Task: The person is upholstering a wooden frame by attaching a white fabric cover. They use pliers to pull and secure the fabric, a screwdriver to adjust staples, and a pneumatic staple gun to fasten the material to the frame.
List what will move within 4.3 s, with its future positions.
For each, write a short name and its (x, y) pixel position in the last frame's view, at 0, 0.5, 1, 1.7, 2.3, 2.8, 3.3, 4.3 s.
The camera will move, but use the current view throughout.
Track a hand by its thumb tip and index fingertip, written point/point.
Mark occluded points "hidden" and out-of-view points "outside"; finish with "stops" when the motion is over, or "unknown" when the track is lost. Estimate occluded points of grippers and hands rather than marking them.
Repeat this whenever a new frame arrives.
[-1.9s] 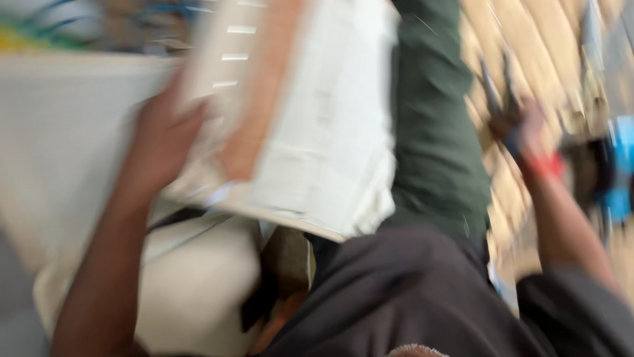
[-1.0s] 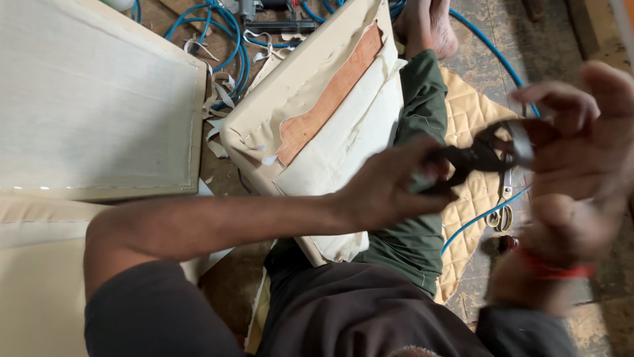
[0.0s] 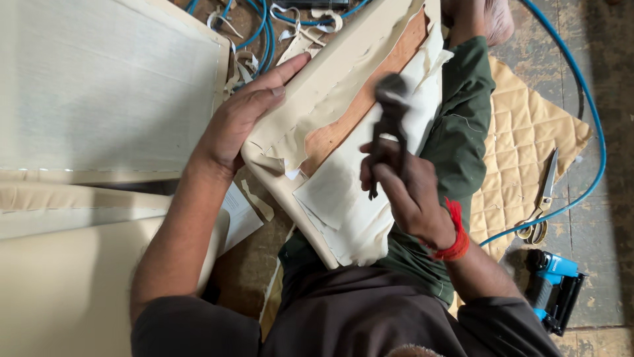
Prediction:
cream upholstered wooden panel: (342, 134) (352, 135) (347, 136) (354, 141) (340, 127) (377, 119) (377, 122) (416, 99)
metal pincer pliers: (389, 129) (349, 139) (395, 140) (350, 136) (488, 184) (516, 197) (519, 210) hidden
left hand: (277, 93)/(305, 62) (282, 101)/(305, 69) (279, 105)/(304, 71) (284, 112)/(308, 75) (285, 127)/(292, 100) (292, 119)/(298, 111) (392, 59)/(393, 22) (462, 42)/outside
right hand: (378, 161)/(361, 151) (360, 170)/(348, 168) (371, 160)/(357, 158) (363, 169)/(356, 171) (469, 202)/(491, 203) (491, 214)/(512, 213) (501, 226)/(529, 224) (608, 37)/outside

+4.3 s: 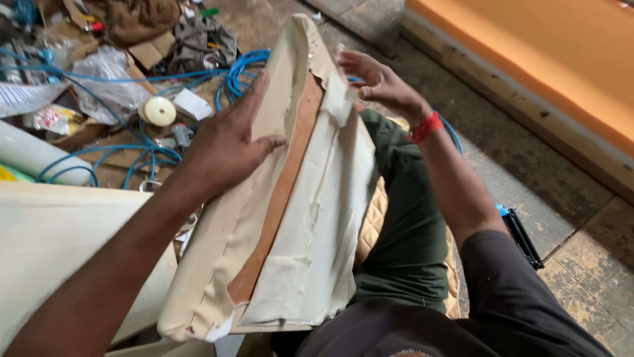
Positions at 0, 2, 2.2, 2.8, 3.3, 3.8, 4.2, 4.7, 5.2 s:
cream upholstered wooden panel: (282, 188) (401, 158) (394, 174) (393, 172) (386, 177) (388, 181) (389, 173) (393, 166) (401, 172)
left hand: (277, 148)/(257, 80) (387, 100)/(396, 115) (424, 228)/(430, 223) (441, 205)/(444, 212) (426, 204)/(427, 191) (408, 218)/(405, 203) (405, 214)/(406, 206) (430, 215)/(430, 208) (447, 201)/(438, 227)
right hand: (362, 94)/(347, 51) (391, 229)/(398, 217) (398, 246)/(400, 234) (462, 226)/(457, 214) (464, 228)/(456, 216) (443, 235)/(459, 207) (448, 236)/(463, 207) (447, 239)/(460, 211) (446, 242)/(449, 226)

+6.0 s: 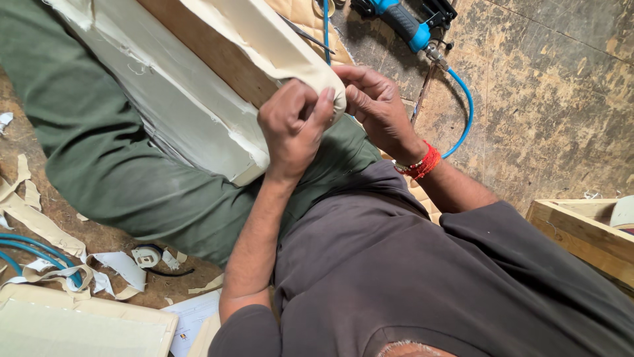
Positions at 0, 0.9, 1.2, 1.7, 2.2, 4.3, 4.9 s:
cream upholstered wooden panel: (203, 69) (119, 110) (21, 147) (22, 151) (66, 121) (220, 95) (207, 111)
left hand: (333, 85)/(316, 108) (329, 106)/(313, 119) (330, 108)/(314, 118) (330, 100)/(314, 113) (278, 97)/(275, 80) (210, 175)/(196, 159) (193, 251)/(161, 270)
right hand: (353, 89)/(335, 71) (345, 57)/(304, 42) (311, 64)/(289, 31) (291, 66)/(278, 8) (305, 24)/(282, 8) (308, 30)/(303, 4) (290, 86)/(280, 89)

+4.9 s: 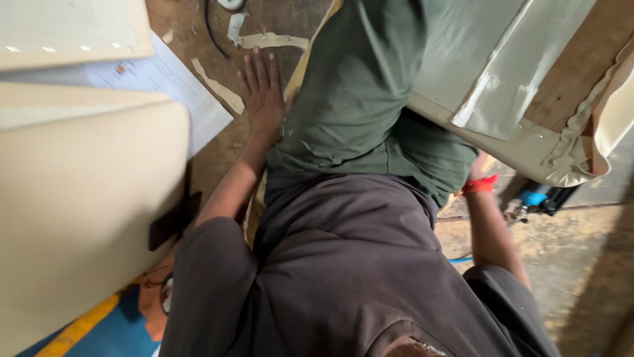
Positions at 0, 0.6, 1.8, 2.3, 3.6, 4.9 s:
cream upholstered wooden panel: (525, 79) (525, 79) (525, 79) (481, 102) (532, 83) (581, 102)
small white tape measure: (231, 4) (231, 4) (269, 23) (295, 39) (295, 39) hidden
left hand: (294, 81)/(266, 51) (248, 50)/(232, 28) (300, 32)/(274, 3) outside (448, 135)/(475, 77) (407, 30)/(413, 29)
right hand: (477, 131)/(463, 120) (455, 162)/(468, 149) (499, 159)/(499, 151) (442, 136)/(455, 132) (630, 194)/(566, 122) (582, 222)/(632, 216)

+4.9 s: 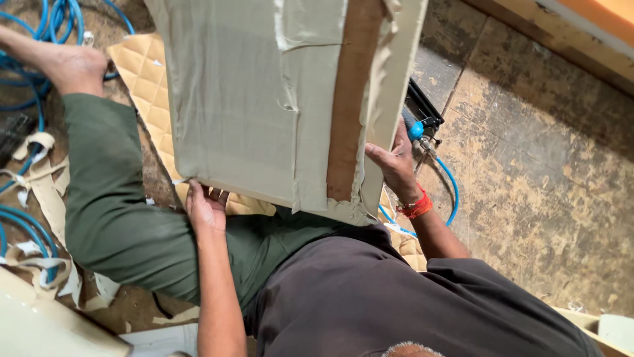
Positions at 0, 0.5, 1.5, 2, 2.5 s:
cream upholstered wooden panel: (287, 104) (295, 118) (294, 124) (281, 138) (296, 123)
right hand: (367, 147)/(382, 110) (363, 133)/(372, 106) (355, 132)/(358, 110) (353, 134)/(355, 114) (362, 123)/(357, 113)

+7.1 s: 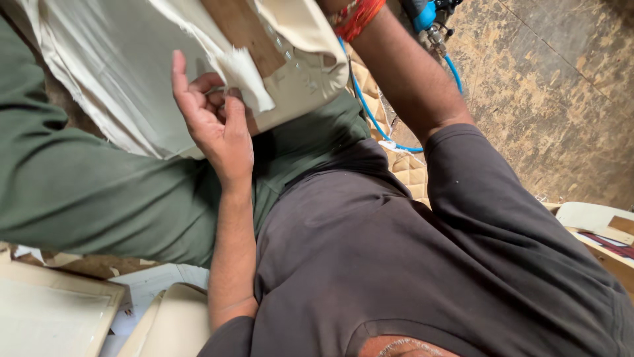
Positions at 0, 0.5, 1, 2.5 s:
cream upholstered wooden panel: hidden (190, 43) (205, 37) (211, 101)
left hand: (234, 99)/(199, 70) (227, 96)/(227, 94) (235, 99)/(232, 96) unknown

